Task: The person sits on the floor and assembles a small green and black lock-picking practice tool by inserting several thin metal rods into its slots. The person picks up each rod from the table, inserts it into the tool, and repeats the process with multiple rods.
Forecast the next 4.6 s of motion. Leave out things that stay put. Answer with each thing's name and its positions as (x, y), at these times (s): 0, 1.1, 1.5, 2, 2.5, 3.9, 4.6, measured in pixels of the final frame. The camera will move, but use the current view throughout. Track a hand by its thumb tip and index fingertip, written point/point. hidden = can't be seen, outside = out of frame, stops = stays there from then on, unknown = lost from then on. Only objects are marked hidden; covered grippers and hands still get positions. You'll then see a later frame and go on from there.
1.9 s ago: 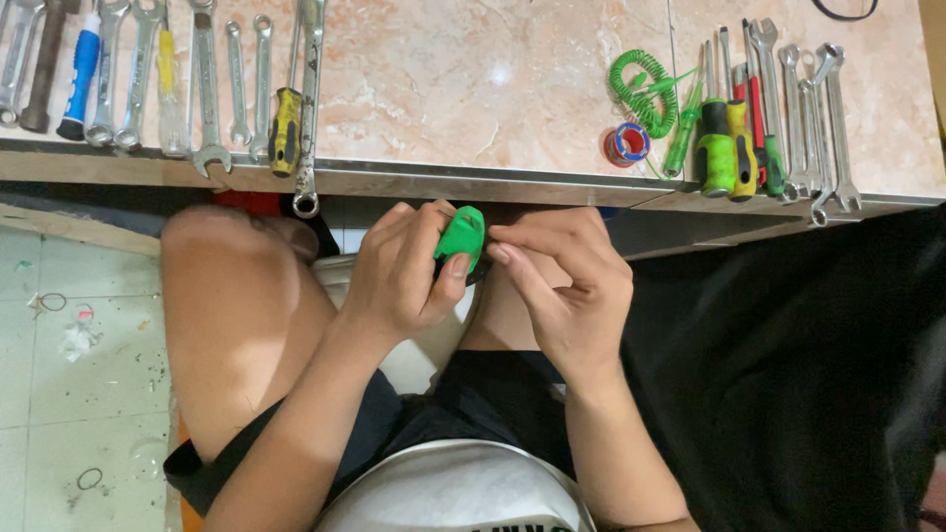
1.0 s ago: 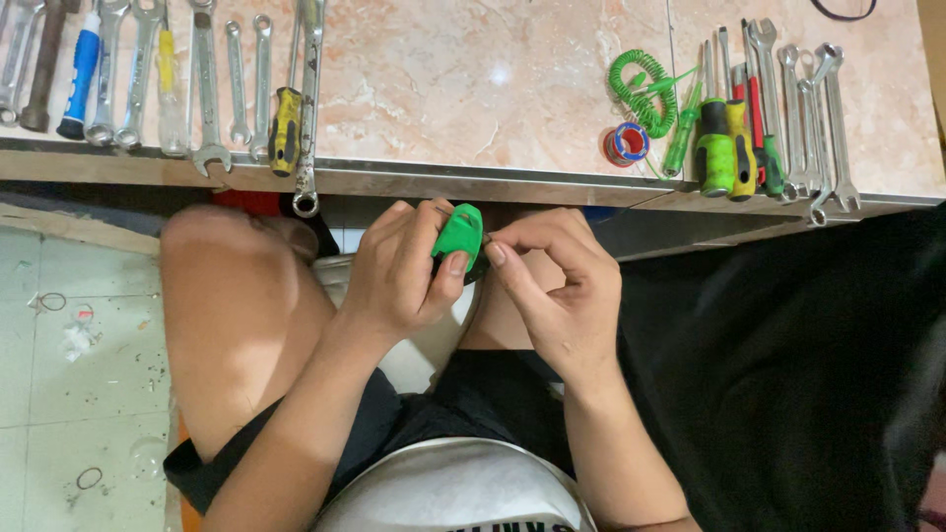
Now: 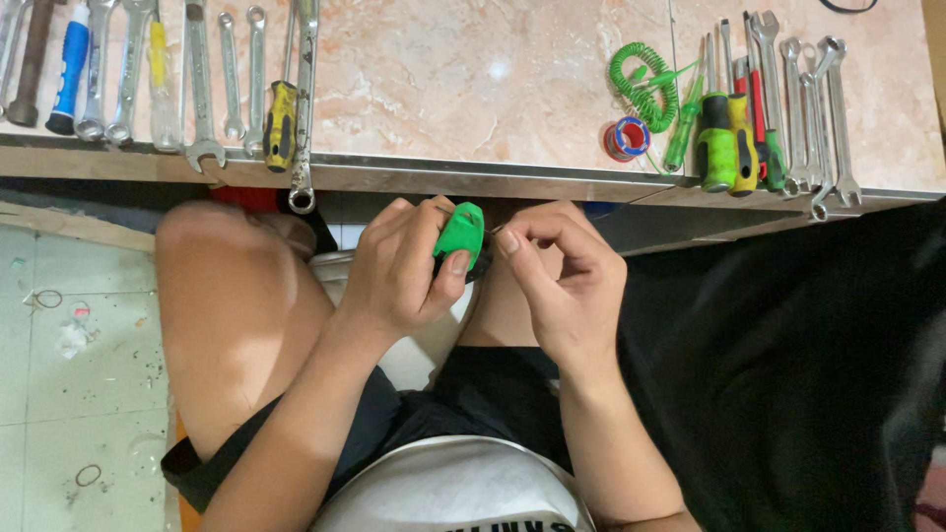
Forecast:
right hand: (507, 239)/(511, 239) (491, 253)/(508, 229) (503, 243)/(509, 232) (501, 240)/(511, 222) (489, 259)/(497, 239) (501, 235)/(506, 228) (500, 240)/(500, 238)

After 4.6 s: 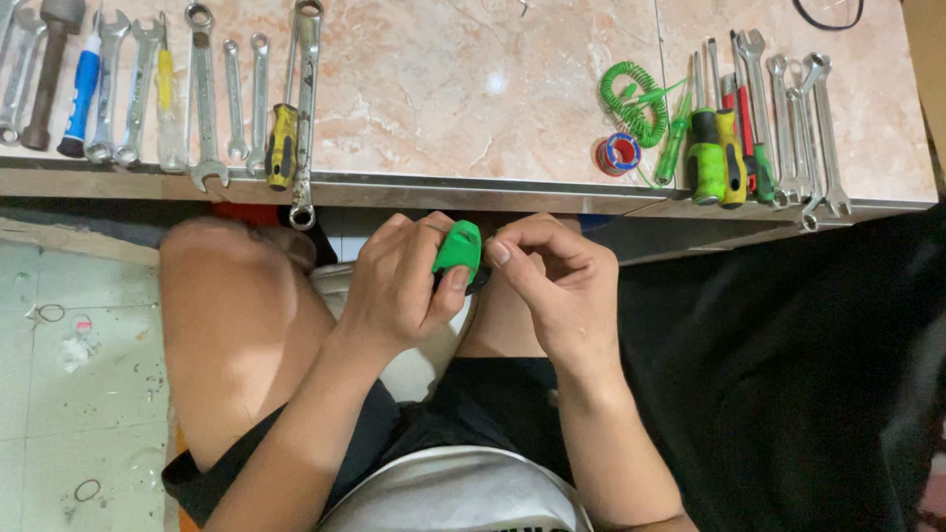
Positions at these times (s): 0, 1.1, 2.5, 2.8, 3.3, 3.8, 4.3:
green and black plastic tool: (460, 254) (398, 208) (388, 206) (405, 208) (410, 218) stops
thin silver L-shaped rod (hex key): (522, 4) outside (488, 133) (481, 199) (487, 193) (477, 196) (478, 198)
left hand: (465, 262)/(453, 239) (399, 216)/(404, 202) (376, 207)/(403, 193) (399, 212)/(419, 199) (411, 221)/(422, 202) (415, 228)/(417, 195) (416, 230)/(414, 209)
right hand: (496, 251)/(497, 249) outside (532, 213)/(529, 190) (558, 203)/(551, 193) (584, 204)/(570, 193) (560, 204)/(551, 190) (565, 191)/(570, 200)

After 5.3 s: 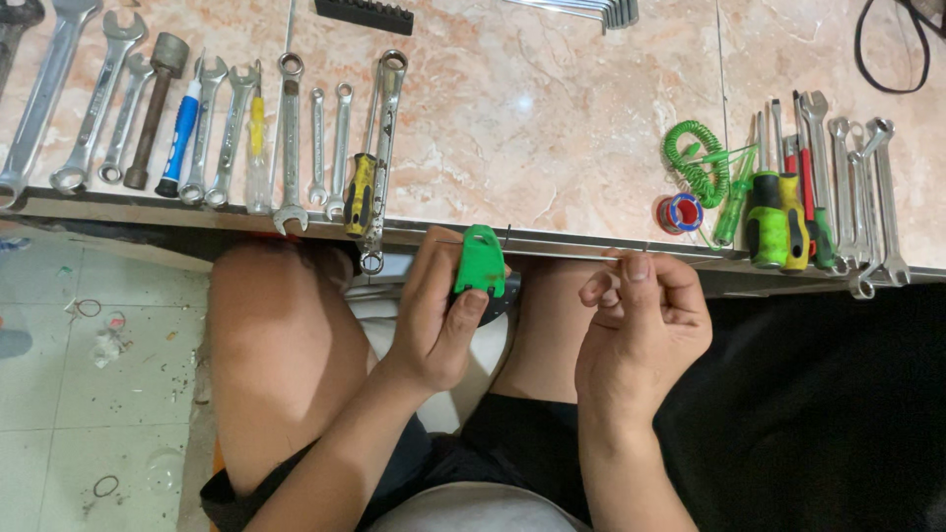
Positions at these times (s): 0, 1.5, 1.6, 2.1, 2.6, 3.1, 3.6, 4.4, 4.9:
right hand: (641, 263)/(638, 261) (647, 266)/(642, 265) (645, 266)/(642, 264) (633, 268)/(632, 269) (631, 268)/(629, 269) (631, 271)/(628, 270) (629, 271)/(625, 270) (625, 272)/(623, 271) (619, 271)/(617, 270)

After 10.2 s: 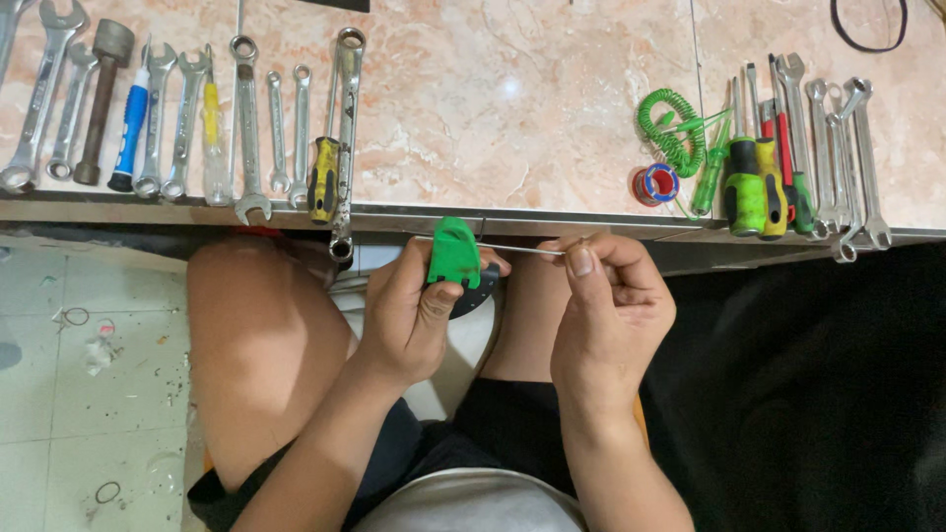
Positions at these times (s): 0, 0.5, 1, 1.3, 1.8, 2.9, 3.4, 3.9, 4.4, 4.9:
green and black plastic tool: (457, 259) (455, 260) (459, 264) (455, 258) (453, 259) (469, 269) stops
thin silver L-shaped rod (hex key): (503, 247) (499, 248) (499, 250) (495, 246) (489, 245) (481, 254) (478, 254) (472, 254) (467, 258) (465, 257)
left hand: (457, 290)/(473, 256) (456, 289)/(476, 257) (460, 293)/(477, 258) (453, 291)/(475, 253) (453, 290)/(473, 256) (473, 296)/(484, 264) (472, 302)/(487, 265) (467, 303)/(483, 265) stops
right hand: (576, 258)/(582, 247) (573, 258)/(577, 248) (570, 254)/(572, 248) (565, 252)/(566, 250) (559, 249)/(559, 250) (554, 257)/(555, 257) (553, 259)/(554, 255) (544, 259)/(549, 256) (542, 261)/(545, 254) (537, 264)/(544, 261)

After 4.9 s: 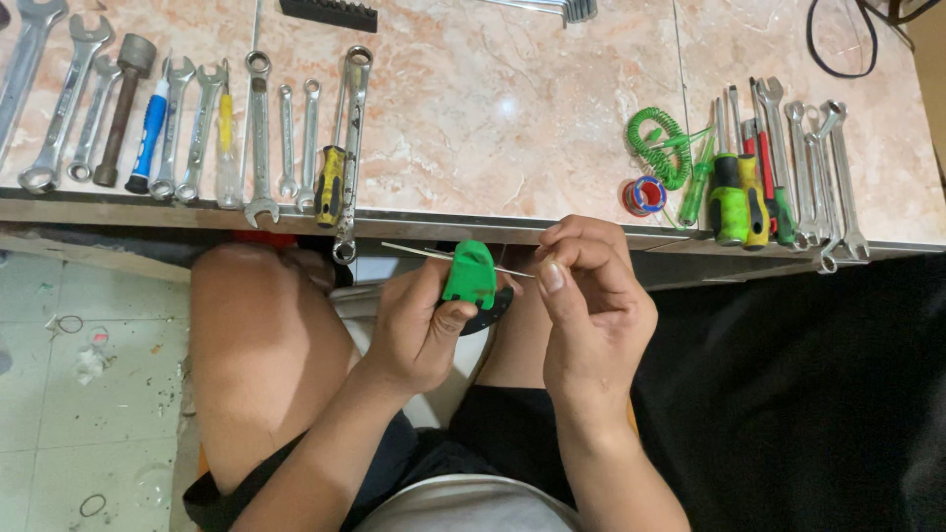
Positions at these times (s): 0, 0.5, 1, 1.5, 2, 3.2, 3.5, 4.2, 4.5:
thin silver L-shaped rod (hex key): (469, 263) (462, 261) (463, 270) (461, 265) (447, 265) (438, 269) stops
left hand: (470, 309)/(486, 272) (466, 309)/(478, 276) (472, 316)/(487, 276) (474, 307)/(483, 274) (482, 309)/(483, 282) (494, 314)/(483, 285) stops
right hand: (539, 269)/(545, 266) (542, 279)/(544, 267) (541, 277)/(542, 271) (536, 272)/(535, 266) (528, 273)/(528, 267) stops

